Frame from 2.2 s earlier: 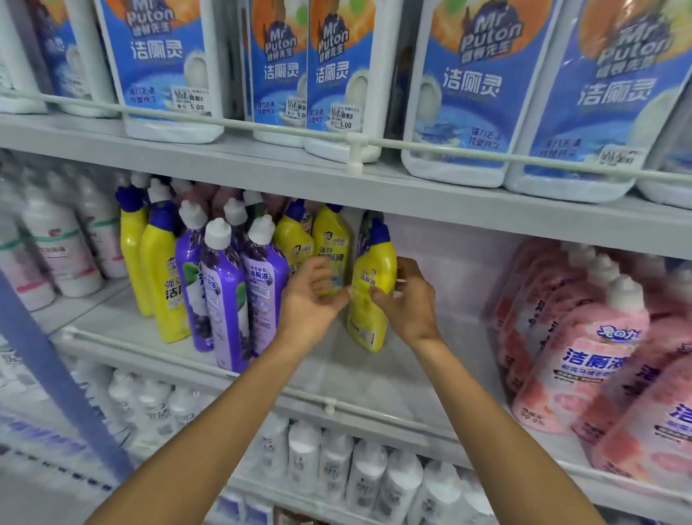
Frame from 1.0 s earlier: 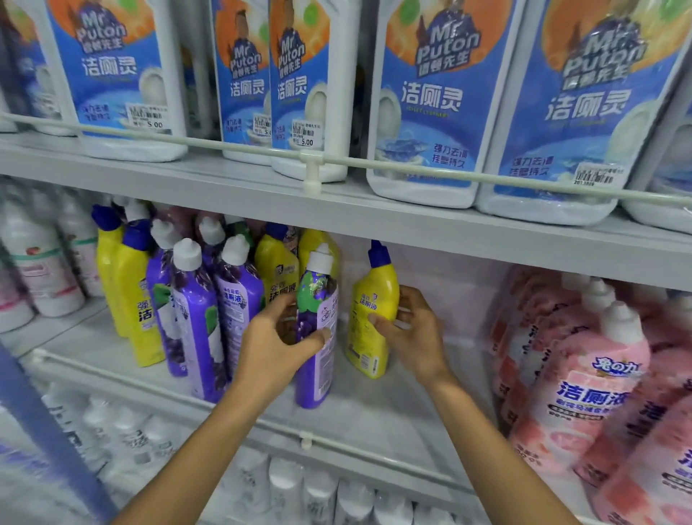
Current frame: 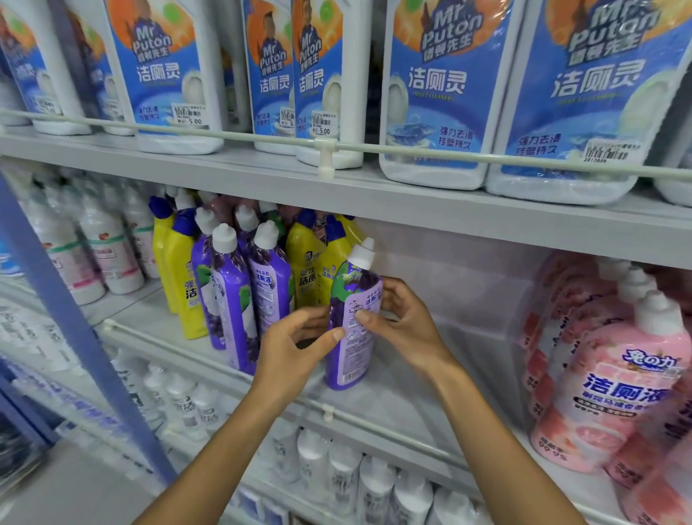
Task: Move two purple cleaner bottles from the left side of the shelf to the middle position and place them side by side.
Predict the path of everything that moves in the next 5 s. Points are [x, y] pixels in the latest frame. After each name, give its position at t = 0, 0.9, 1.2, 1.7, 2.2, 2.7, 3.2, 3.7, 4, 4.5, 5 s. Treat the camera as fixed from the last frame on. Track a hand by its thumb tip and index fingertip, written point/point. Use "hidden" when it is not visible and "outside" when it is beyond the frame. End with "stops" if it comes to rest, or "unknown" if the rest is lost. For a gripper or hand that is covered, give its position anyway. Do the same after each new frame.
purple cleaner bottle with white cap: [353, 319] [361, 318] [382, 320] [425, 327] [424, 332] [427, 321] [447, 308] [453, 296] [441, 290] [427, 279] [425, 278]
purple cleaner bottle with white cap: [235, 303] [232, 304] [250, 291] [359, 316] [359, 314] [374, 311] [386, 299] [409, 283] [405, 276] [377, 268] [375, 267]
left hand: [340, 332]/[331, 311] [244, 296]/[230, 265] [263, 287]/[247, 242] [372, 310]/[360, 273] [368, 334]/[357, 305] [374, 340]/[375, 306] [396, 340]/[376, 309] [415, 311]/[398, 285] [407, 302]/[396, 276] [372, 298]/[366, 276] [368, 298]/[367, 274]
right hand: [357, 316]/[369, 286] [362, 313]/[385, 290] [382, 315]/[405, 291] [420, 324]/[450, 304] [424, 351]/[436, 315] [394, 336]/[432, 300] [422, 326]/[460, 312] [430, 308]/[466, 295] [423, 304]/[457, 288] [409, 296]/[444, 278] [410, 296]/[443, 283]

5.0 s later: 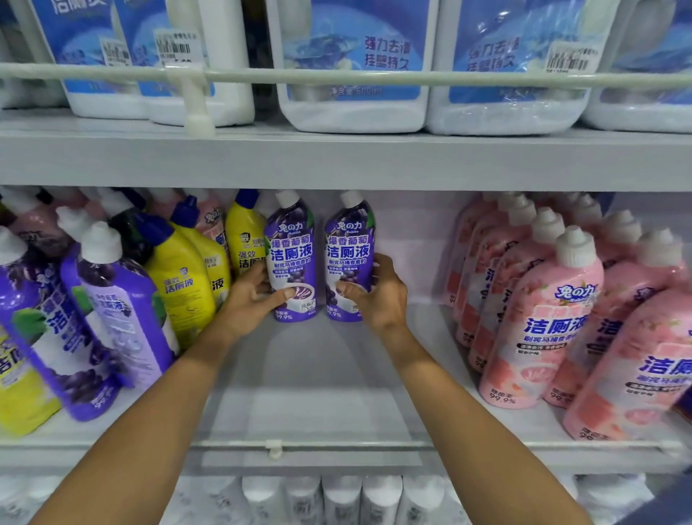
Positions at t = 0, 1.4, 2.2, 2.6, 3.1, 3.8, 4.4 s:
purple cleaner bottle with white cap: [349, 259] [345, 255] [344, 258] [344, 255] [334, 246] stops
purple cleaner bottle with white cap: [291, 259] [295, 255] [296, 259] [295, 255] [275, 242] stops
purple cleaner bottle with white cap: [126, 311] [126, 311] [126, 311] [126, 311] [126, 311] [126, 311] [128, 326]
left hand: [290, 296]/[283, 269] [294, 291]/[281, 278] [293, 292]/[280, 278] [291, 293]/[279, 279] [278, 331]/[257, 291] [12, 416]/outside [39, 335]/outside
right hand: [338, 283]/[367, 261] [343, 282]/[363, 264] [347, 291]/[365, 271] [348, 291]/[366, 269] [345, 326]/[363, 284] [155, 392]/[185, 317] [92, 315]/[124, 261]

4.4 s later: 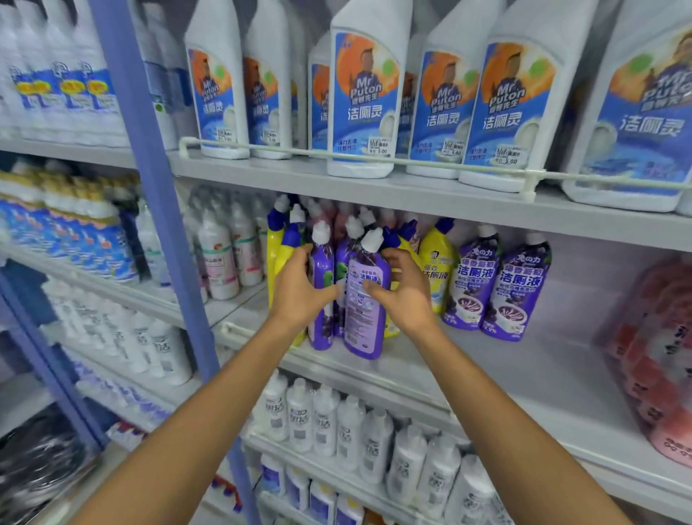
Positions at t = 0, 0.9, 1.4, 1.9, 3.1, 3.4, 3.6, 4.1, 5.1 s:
purple cleaner bottle with white cap: [321, 288] [372, 309] [413, 309] [449, 306] [479, 289] [480, 289] [481, 287] [479, 278] [479, 278]
purple cleaner bottle with white cap: [367, 298] [454, 323] [454, 318] [498, 328] [519, 301] [519, 302] [517, 302] [525, 292] [525, 292]
left hand: [343, 289]/[317, 254] [372, 301]/[369, 268] [408, 306]/[407, 275] [447, 324]/[442, 293] [472, 315]/[463, 295] [473, 315]/[461, 295] [458, 312]/[445, 291] [391, 325]/[383, 291] [363, 277]/[347, 252]
right hand: [364, 284]/[383, 256] [453, 304]/[482, 280] [457, 291]/[463, 266] [484, 324]/[521, 289] [506, 319]/[539, 309] [509, 320]/[539, 309] [516, 329]/[547, 315] [488, 352]/[509, 322] [393, 272]/[410, 245]

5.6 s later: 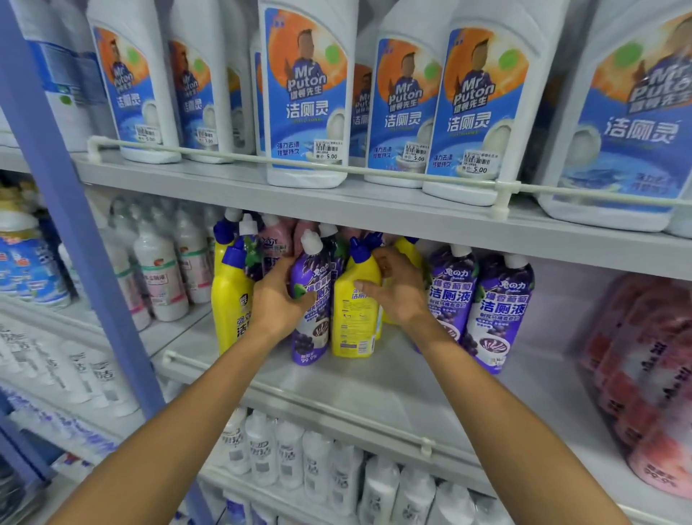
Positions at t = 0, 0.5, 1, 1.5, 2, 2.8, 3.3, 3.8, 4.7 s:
yellow cleaner bottle with blue cap: [356, 303] [383, 303] stops
purple cleaner bottle with white cap: [311, 300] [289, 310] [274, 314] [271, 314] [307, 316] [457, 325] [450, 315] stops
purple cleaner bottle with white cap: [334, 254] [334, 254] [334, 254] [317, 283] [358, 315] [510, 339] [501, 326] [493, 322] [489, 320]
left hand: [317, 297]/[304, 268] [295, 306]/[280, 274] [280, 311]/[264, 274] [281, 308]/[261, 272] [313, 314]/[303, 281] [458, 342]/[446, 316] [441, 330]/[437, 307] [438, 326]/[432, 305] [433, 329]/[427, 305]
right hand: [354, 286]/[370, 260] [386, 285]/[401, 259] [329, 258]/[342, 233] [307, 257]/[323, 235] [351, 301]/[362, 260] [518, 348]/[533, 325] [505, 342]/[526, 313] [494, 341]/[517, 316] [493, 345]/[514, 322]

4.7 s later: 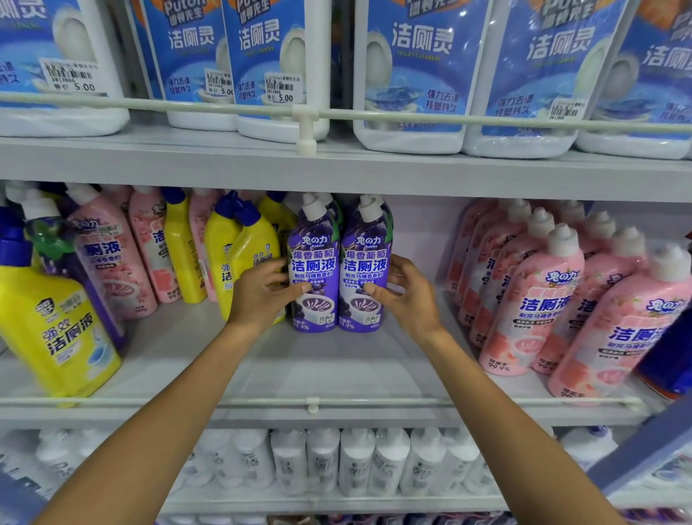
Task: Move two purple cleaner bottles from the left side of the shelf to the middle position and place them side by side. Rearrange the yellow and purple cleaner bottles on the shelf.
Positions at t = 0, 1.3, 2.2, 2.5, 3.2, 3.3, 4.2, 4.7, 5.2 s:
purple cleaner bottle with white cap: [314, 266] [276, 247] stops
purple cleaner bottle with white cap: [363, 267] [333, 261] stops
yellow cleaner bottle with blue cap: [52, 325] [52, 325] [21, 323] outside [42, 314] [77, 310] [193, 294] [193, 285] [191, 286]
purple cleaner bottle with white cap: [65, 260] [65, 260] [68, 270] [74, 282] [142, 304] [169, 306] [298, 304] [294, 294] [298, 290]
left hand: [308, 287]/[299, 264] [146, 338]/[126, 289] [26, 305]/outside outside [72, 296]/[46, 272] [102, 290]/[79, 271] [221, 278]/[205, 264] [220, 269]/[202, 254] [220, 270]/[204, 253]
right hand: [368, 290]/[385, 264] [217, 331]/[249, 275] [24, 262]/[46, 228] [58, 261]/[63, 228] [160, 279]/[150, 243] [179, 282]/[178, 241] [317, 289]/[339, 257] [319, 285]/[343, 239] [326, 281]/[349, 243]

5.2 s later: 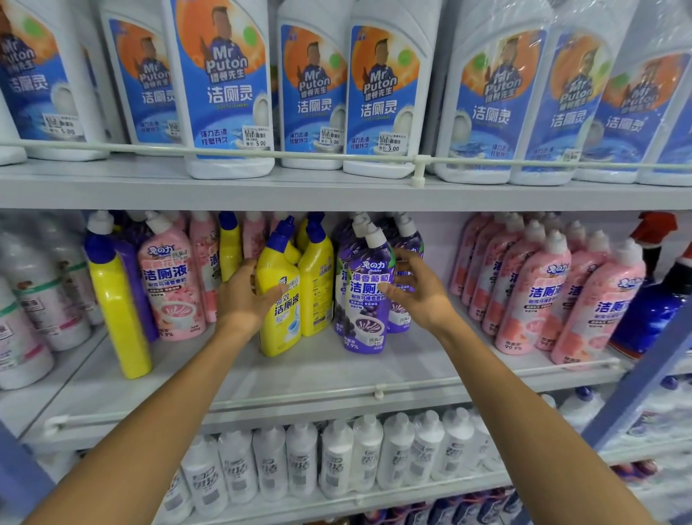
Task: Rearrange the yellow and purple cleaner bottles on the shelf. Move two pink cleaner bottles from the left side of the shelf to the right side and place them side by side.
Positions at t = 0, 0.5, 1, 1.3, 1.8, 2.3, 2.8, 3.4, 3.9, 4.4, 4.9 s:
purple cleaner bottle with white cap: [369, 292] [367, 292] [363, 296] [343, 290] stops
pink cleaner bottle with white cap: [171, 279] [171, 279] [171, 279] [171, 279] [171, 279] [152, 283] [168, 281] [136, 311] [142, 328] [271, 311] [428, 306]
pink cleaner bottle with white cap: [205, 265] [205, 265] [205, 265] [205, 265] [205, 265] [205, 265] [204, 267] [190, 293] [203, 316] [330, 299] [477, 298]
left hand: [289, 284]/[271, 270] [287, 286]/[269, 273] [245, 296]/[231, 273] [198, 318]/[178, 285] [157, 327]/[138, 291] [173, 271]/[149, 242] [170, 240]/[162, 229] [154, 250]/[140, 241] [157, 334]/[137, 304] [293, 321]/[275, 285] [433, 309]/[414, 280]
right hand: [381, 286]/[393, 255] [381, 286]/[393, 255] [380, 280]/[400, 245] [350, 280]/[372, 249] [248, 309]/[263, 266] [191, 255]/[201, 230] [197, 223]/[210, 225] [191, 234]/[192, 234] [181, 341]/[217, 305] [309, 323]/[348, 287] [449, 306]/[480, 292]

